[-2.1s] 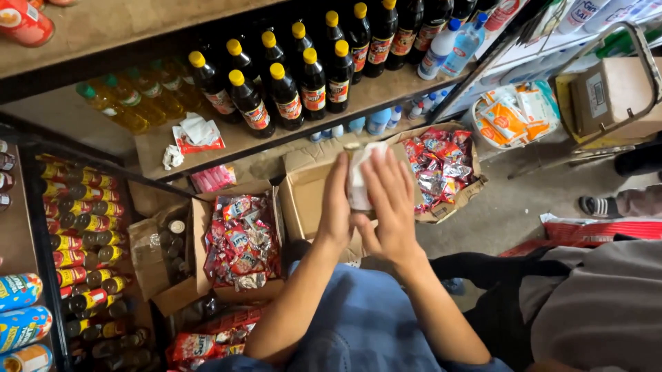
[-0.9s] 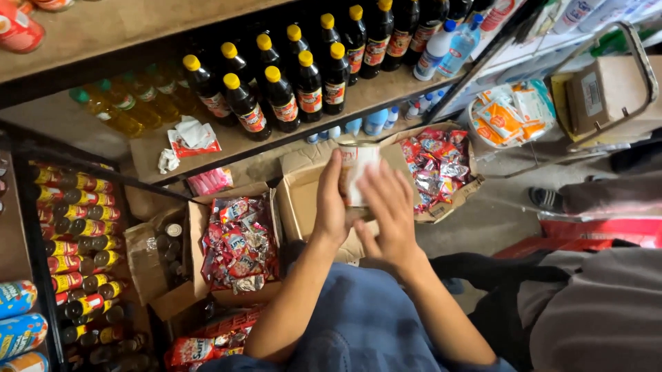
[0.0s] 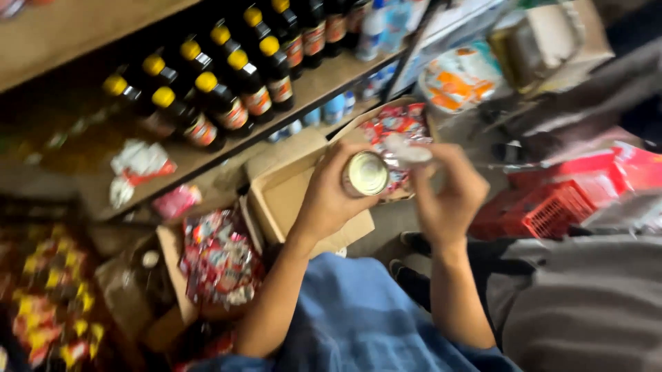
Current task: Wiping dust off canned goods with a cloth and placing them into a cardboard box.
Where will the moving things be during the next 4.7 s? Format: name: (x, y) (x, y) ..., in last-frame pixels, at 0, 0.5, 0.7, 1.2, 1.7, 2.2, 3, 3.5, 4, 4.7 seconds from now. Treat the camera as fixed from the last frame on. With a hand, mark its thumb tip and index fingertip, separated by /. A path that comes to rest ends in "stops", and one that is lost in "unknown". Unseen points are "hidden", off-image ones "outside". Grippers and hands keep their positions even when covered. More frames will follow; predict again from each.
Century Tuna can: (365, 174) (350, 167) (371, 157) (385, 166) (269, 173) (223, 196) (235, 201) (221, 198) (208, 199) (202, 195)
white wiping cloth: (408, 152) (368, 157) (389, 163) (402, 166) (274, 186) (220, 212) (236, 191) (216, 199) (211, 196) (219, 196)
left hand: (383, 195)/(374, 150) (364, 190)/(360, 144) (378, 181)/(385, 135) (390, 185)/(396, 149) (299, 181)/(267, 154) (244, 197)/(215, 178) (257, 203)/(227, 180) (232, 201)/(210, 178) (227, 199)/(198, 177) (227, 191)/(191, 173)
right hand: (420, 159)/(418, 151) (381, 168)/(366, 156) (393, 185)/(386, 167) (403, 187)/(400, 169) (281, 204)/(272, 195) (227, 220)/(217, 209) (240, 197)/(232, 188) (220, 212)/(203, 205) (211, 203)/(204, 203) (223, 208)/(209, 202)

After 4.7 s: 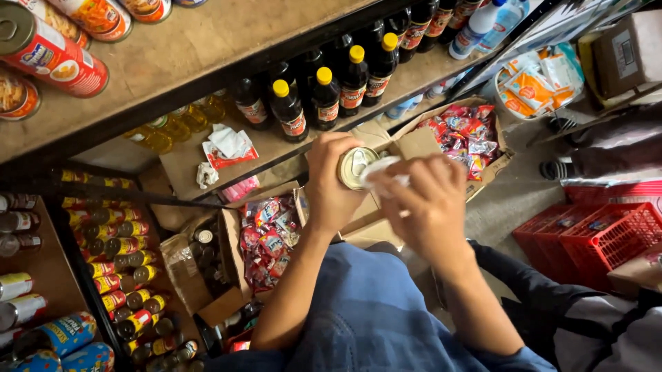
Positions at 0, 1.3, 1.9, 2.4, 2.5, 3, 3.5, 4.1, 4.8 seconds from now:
Century Tuna can: (358, 168) (343, 165) (340, 158) (343, 147) (348, 149) (354, 159) (347, 153) (346, 146) (351, 156)
white wiping cloth: (382, 172) (348, 151) (345, 172) (391, 158) (380, 158) (365, 156) (370, 149) (362, 150) (373, 156)
left hand: (376, 169)/(361, 145) (331, 147)/(336, 145) (326, 142)/(327, 134) (323, 133)/(330, 126) (337, 135)/(341, 131) (339, 143)/(359, 151) (327, 137)/(343, 146) (327, 137)/(331, 152) (332, 143)/(350, 148)
right hand: (382, 184)/(372, 176) (356, 191)/(350, 177) (343, 229)/(343, 181) (394, 169)/(398, 156) (385, 174)/(385, 164) (351, 214)/(357, 170) (360, 203)/(362, 162) (355, 207)/(357, 168) (382, 186)/(367, 167)

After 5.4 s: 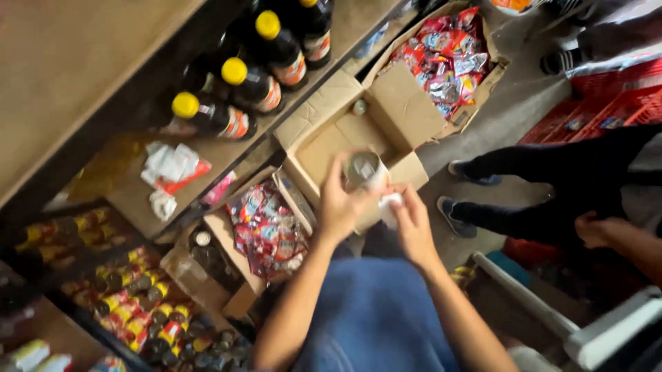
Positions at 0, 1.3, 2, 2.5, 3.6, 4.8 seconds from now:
Century Tuna can: (364, 173) (364, 112) (370, 102) (370, 102) hidden hidden
white wiping cloth: (390, 205) (369, 133) (370, 124) (379, 115) (459, 147) (42, 82)
left hand: (388, 185)/(358, 146) (368, 126)/(353, 104) (366, 123)/(360, 108) (373, 114)/(368, 102) (444, 135)/(432, 122) outside
right hand: (396, 199)/(386, 194) (365, 127)/(363, 126) (366, 121)/(369, 111) (381, 108)/(376, 102) (468, 148)/(459, 132) (51, 90)/(31, 53)

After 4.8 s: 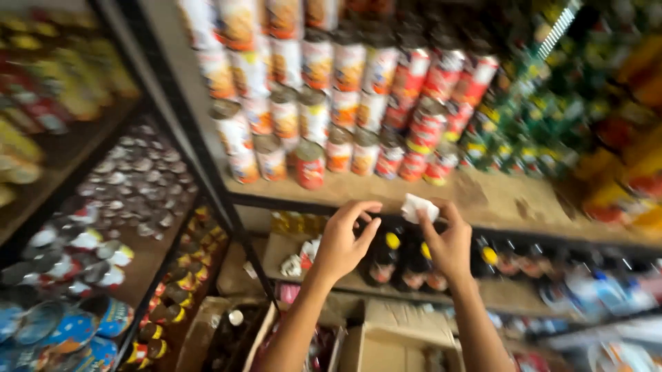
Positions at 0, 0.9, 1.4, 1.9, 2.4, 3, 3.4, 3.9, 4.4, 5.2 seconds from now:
white wiping cloth: (419, 209) (428, 198) (464, 360) outside (520, 365) (516, 363) (495, 362) (494, 343) (500, 332) (503, 328)
Century Tuna can: (313, 114) (353, 130) (450, 350) (491, 365) outside (508, 354) (501, 342) (479, 354) (478, 357) (486, 344)
left hand: (377, 221)/(381, 206) (379, 147)/(351, 110) (441, 327)/(448, 333) (479, 342)/(484, 349) (505, 353)/(524, 364) (511, 341)/(514, 336) (498, 324)/(511, 327) (480, 327)/(471, 325) (474, 328)/(484, 332) (486, 320)/(497, 327)
right hand: (419, 213)/(428, 202) (432, 203)/(438, 195) outside/(464, 364) outside outside/(522, 366) outside outside/(483, 362) outside/(492, 347) outside/(495, 338) (479, 371)/(504, 331)

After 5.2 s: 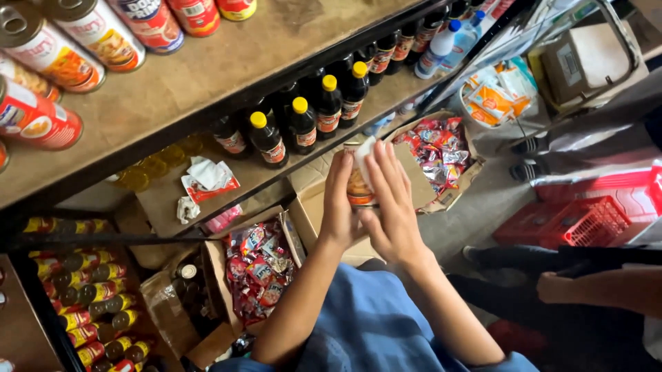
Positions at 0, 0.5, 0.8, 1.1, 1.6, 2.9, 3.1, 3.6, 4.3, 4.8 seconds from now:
white wiping cloth: (365, 158) (372, 181) (377, 171) (367, 189) (411, 180) (510, 195) (469, 174) (415, 193) (356, 296) (307, 300)
Century Tuna can: (360, 178) (367, 176) (368, 187) (371, 182) (406, 189) (471, 193) (440, 184) (406, 204) (342, 276) (308, 287)
left hand: (350, 155)/(363, 152) (355, 162)/(373, 164) (356, 170)/(360, 163) (355, 162)/(361, 153) (395, 166)/(407, 169) (466, 166)/(482, 172) (429, 156)/(441, 157) (390, 188)/(395, 168) (310, 280)/(313, 254) (270, 295)/(281, 264)
right hand: (362, 217)/(368, 159) (361, 249)/(369, 184) (369, 236)/(378, 173) (361, 251)/(359, 199) (403, 230)/(414, 175) (468, 241)/(497, 198) (442, 234)/(459, 185) (432, 244)/(416, 185) (394, 343)/(351, 295) (353, 348)/(305, 296)

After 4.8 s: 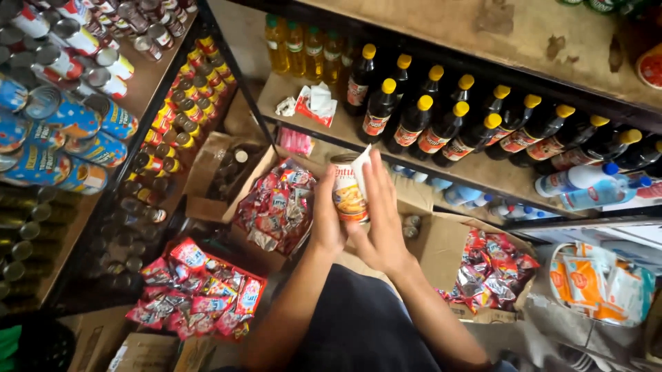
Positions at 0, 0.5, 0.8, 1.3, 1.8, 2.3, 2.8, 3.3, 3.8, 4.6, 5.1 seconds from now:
white wiping cloth: (363, 168) (341, 183) (315, 189) (229, 127) (199, 111) (228, 111) (241, 124) (261, 96) (221, 87) (209, 73) (217, 81)
Century Tuna can: (351, 188) (342, 190) (318, 194) (254, 161) (224, 143) (243, 118) (247, 113) (234, 114) (231, 110) (233, 102) (241, 108)
left hand: (332, 159)/(351, 159) (323, 168)/(336, 166) (297, 168)/(319, 168) (228, 127)/(251, 128) (199, 116)/(218, 116) (218, 98)/(229, 102) (224, 92)/(234, 101) (256, 114)/(226, 96) (243, 99)/(223, 83) (248, 99)/(222, 78) (256, 104)/(231, 84)
right hand: (351, 228)/(363, 167) (338, 240)/(340, 184) (320, 232)/(319, 183) (227, 174)/(235, 126) (204, 159)/(203, 110) (230, 163)/(224, 120) (246, 164)/(239, 127) (268, 104)/(258, 92) (236, 96)/(210, 91) (223, 83)/(210, 86) (220, 84)/(217, 85)

